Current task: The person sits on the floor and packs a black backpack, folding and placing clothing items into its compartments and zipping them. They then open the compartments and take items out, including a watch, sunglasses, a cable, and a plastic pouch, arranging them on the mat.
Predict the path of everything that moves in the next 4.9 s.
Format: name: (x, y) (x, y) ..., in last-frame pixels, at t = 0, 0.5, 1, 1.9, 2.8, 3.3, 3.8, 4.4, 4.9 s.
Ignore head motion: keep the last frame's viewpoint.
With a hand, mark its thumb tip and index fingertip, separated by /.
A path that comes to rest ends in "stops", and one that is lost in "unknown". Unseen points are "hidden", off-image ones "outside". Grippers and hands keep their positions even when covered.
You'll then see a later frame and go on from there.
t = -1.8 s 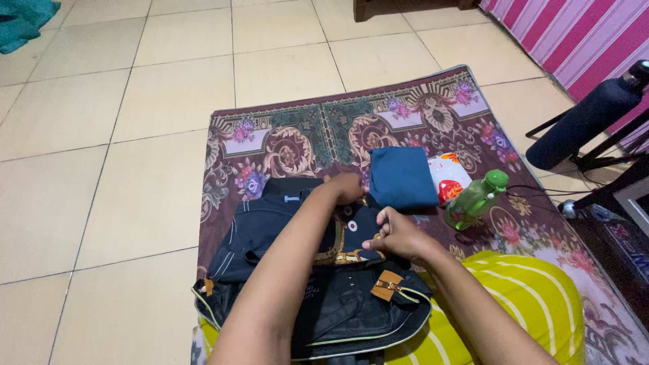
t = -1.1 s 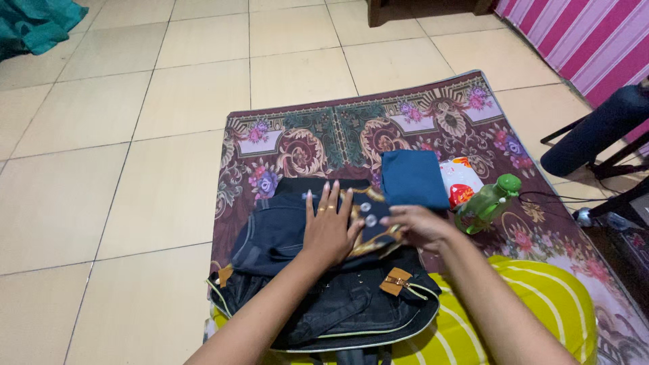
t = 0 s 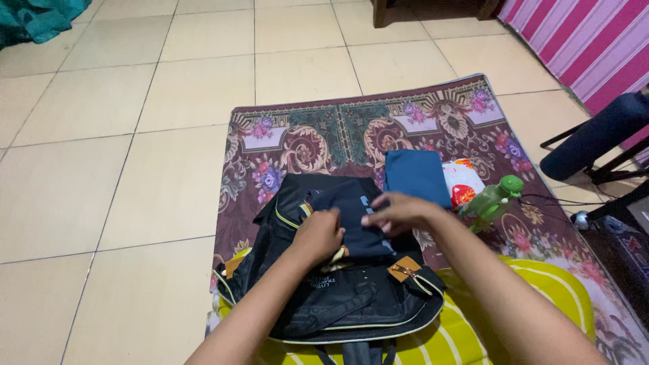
black backpack with yellow trim: (330, 276) (330, 276) (330, 276) (330, 276) (328, 261) (336, 258) (334, 270) (347, 266) (331, 235)
dark navy printed T-shirt: (347, 223) (369, 189) (405, 211) (423, 173) (424, 171) (423, 180) stops
left hand: (347, 229)/(339, 222) (330, 163)/(362, 182) (359, 193)/(382, 204) (394, 180)/(388, 158) (401, 217)/(398, 193) (335, 335)/(347, 269) (306, 239)/(313, 237) (320, 172)/(330, 171) (331, 191)/(340, 178)
right hand: (369, 222)/(376, 208) (394, 238)/(353, 207) (445, 206)/(419, 198) (444, 173)/(443, 156) (413, 195)/(415, 166) (362, 275)/(349, 251) (356, 316)/(347, 295) (337, 283)/(373, 287) (298, 196)/(302, 196)

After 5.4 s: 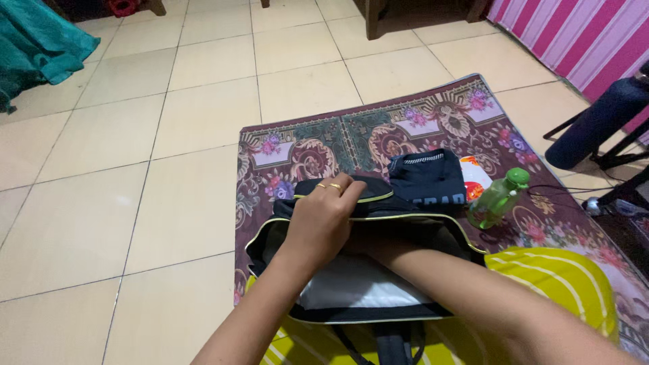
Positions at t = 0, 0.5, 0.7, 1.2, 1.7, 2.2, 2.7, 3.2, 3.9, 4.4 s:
black backpack with yellow trim: (360, 253) (369, 266) (365, 278) stops
white tank top: hidden (375, 275) (405, 293) (387, 250) (390, 231) (413, 229) (437, 243) (409, 219) (350, 256) (349, 264)
left hand: (343, 204)/(359, 187) (340, 250)/(350, 222) (358, 328)/(379, 294) (330, 219)/(387, 221) (382, 232)/(406, 239) (348, 218)/(345, 208) (386, 226)/(382, 227) (301, 184)/(313, 174) (245, 254)/(268, 239) (284, 250)/(270, 257)
right hand: (327, 241)/(325, 229) (398, 282)/(386, 259) (413, 262)/(401, 239) (409, 220)/(416, 180) (397, 262)/(403, 245) (460, 202)/(464, 206) (481, 207)/(470, 203) (461, 205)/(441, 188) outside/(362, 338) (371, 230)/(363, 221)

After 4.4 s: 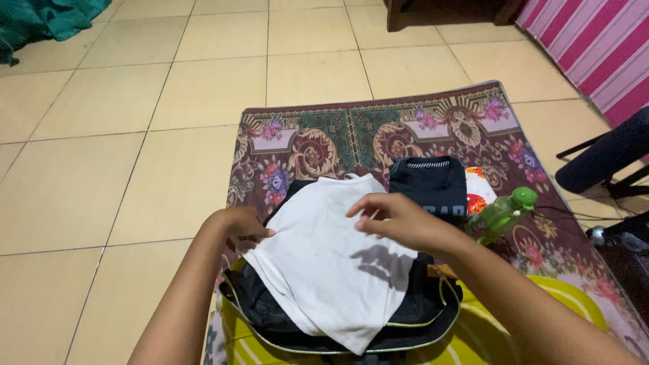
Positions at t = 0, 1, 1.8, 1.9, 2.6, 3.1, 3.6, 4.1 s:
white tank top: (333, 255) (340, 244) (371, 229) (395, 199) (327, 180) (333, 208) (330, 206) (346, 212)
left hand: (268, 234)/(253, 240) (266, 215)/(267, 212) (338, 196)/(336, 188) (323, 189)/(332, 182) (220, 208)/(228, 205) (209, 225)/(211, 227) (222, 223)/(220, 228) (265, 195)/(260, 191)
right hand: (356, 225)/(350, 216) (246, 254)/(276, 215) (393, 171)/(391, 162) (465, 135)/(458, 124) (439, 215)/(418, 203) (434, 227)/(423, 219) (419, 191)/(411, 196) (408, 187)/(412, 181)

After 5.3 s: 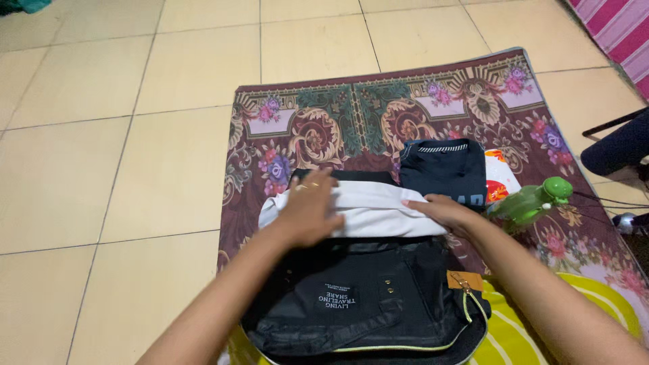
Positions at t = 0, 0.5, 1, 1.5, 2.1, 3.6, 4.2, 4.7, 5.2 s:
white tank top: (353, 210) (370, 198) (375, 197) (375, 201) (411, 205) (438, 158) (449, 173) (460, 161) (449, 166)
left hand: (343, 216)/(333, 179) (346, 219)/(347, 185) (255, 196)/(263, 182) (276, 207)/(277, 191) (368, 180)/(376, 165) (402, 153)/(381, 138) (432, 174)/(419, 165) (439, 142)/(432, 140) (436, 151)/(417, 143)
right hand: (410, 202)/(415, 211) (458, 174)/(459, 182) (464, 180)/(461, 185) (459, 185)/(457, 188) (460, 186)/(456, 190) (452, 156)/(437, 148) (459, 171)/(481, 157) (484, 145)/(495, 143) (468, 153)/(484, 146)

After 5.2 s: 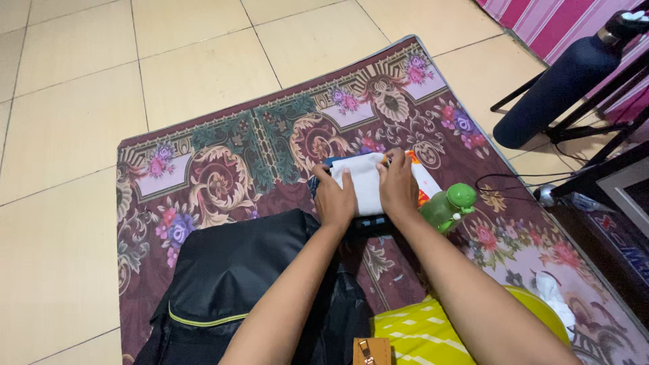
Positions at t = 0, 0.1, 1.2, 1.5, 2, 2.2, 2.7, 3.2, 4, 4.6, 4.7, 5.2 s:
black backpack with yellow trim: (253, 304) (253, 304) (253, 304) (257, 361) outside outside outside outside outside hidden hidden hidden
white tank top: (361, 185) (360, 185) (355, 209) stops
mustard yellow shorts: hidden hidden hidden hidden hidden hidden hidden hidden outside outside outside (284, 284)
left hand: (345, 173)/(324, 168) (341, 175)/(322, 166) (286, 336)/(283, 277) outside (173, 316)/(177, 315) (168, 320)/(172, 319) (166, 318)/(173, 317) (190, 325)/(192, 324) outside/(263, 352) (203, 334)/(253, 324) (202, 332)/(250, 319) (144, 297)/(131, 266)
right hand: (377, 166)/(390, 155) (368, 170)/(380, 152) (281, 304)/(274, 277) outside/(241, 353) outside outside (217, 287)/(239, 267) (240, 279)/(258, 263) outside outside outside (357, 265)/(331, 252)

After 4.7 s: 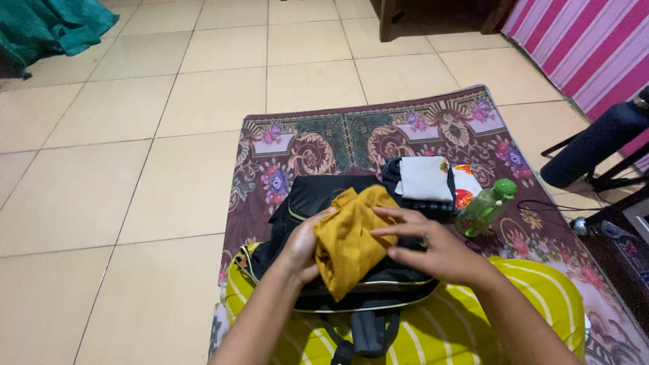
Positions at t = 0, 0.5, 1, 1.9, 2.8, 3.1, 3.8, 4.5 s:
mustard yellow shorts: (355, 238) (382, 198) (388, 215) (379, 133) (403, 30) (398, 119) (394, 136) (386, 141)
left hand: (332, 208)/(359, 211) (299, 182)/(290, 166) (384, 189)/(381, 185) (375, 56)/(333, 65) outside (346, 96)/(322, 87) (409, 28)/outside (354, 75)/(366, 63)
right hand: (397, 254)/(377, 232) (438, 189)/(417, 185) (412, 197)/(434, 163) (493, 74)/(489, 64) (515, 7)/outside (464, 83)/(476, 90) (405, 82)/(424, 30) (462, 65)/(447, 44)

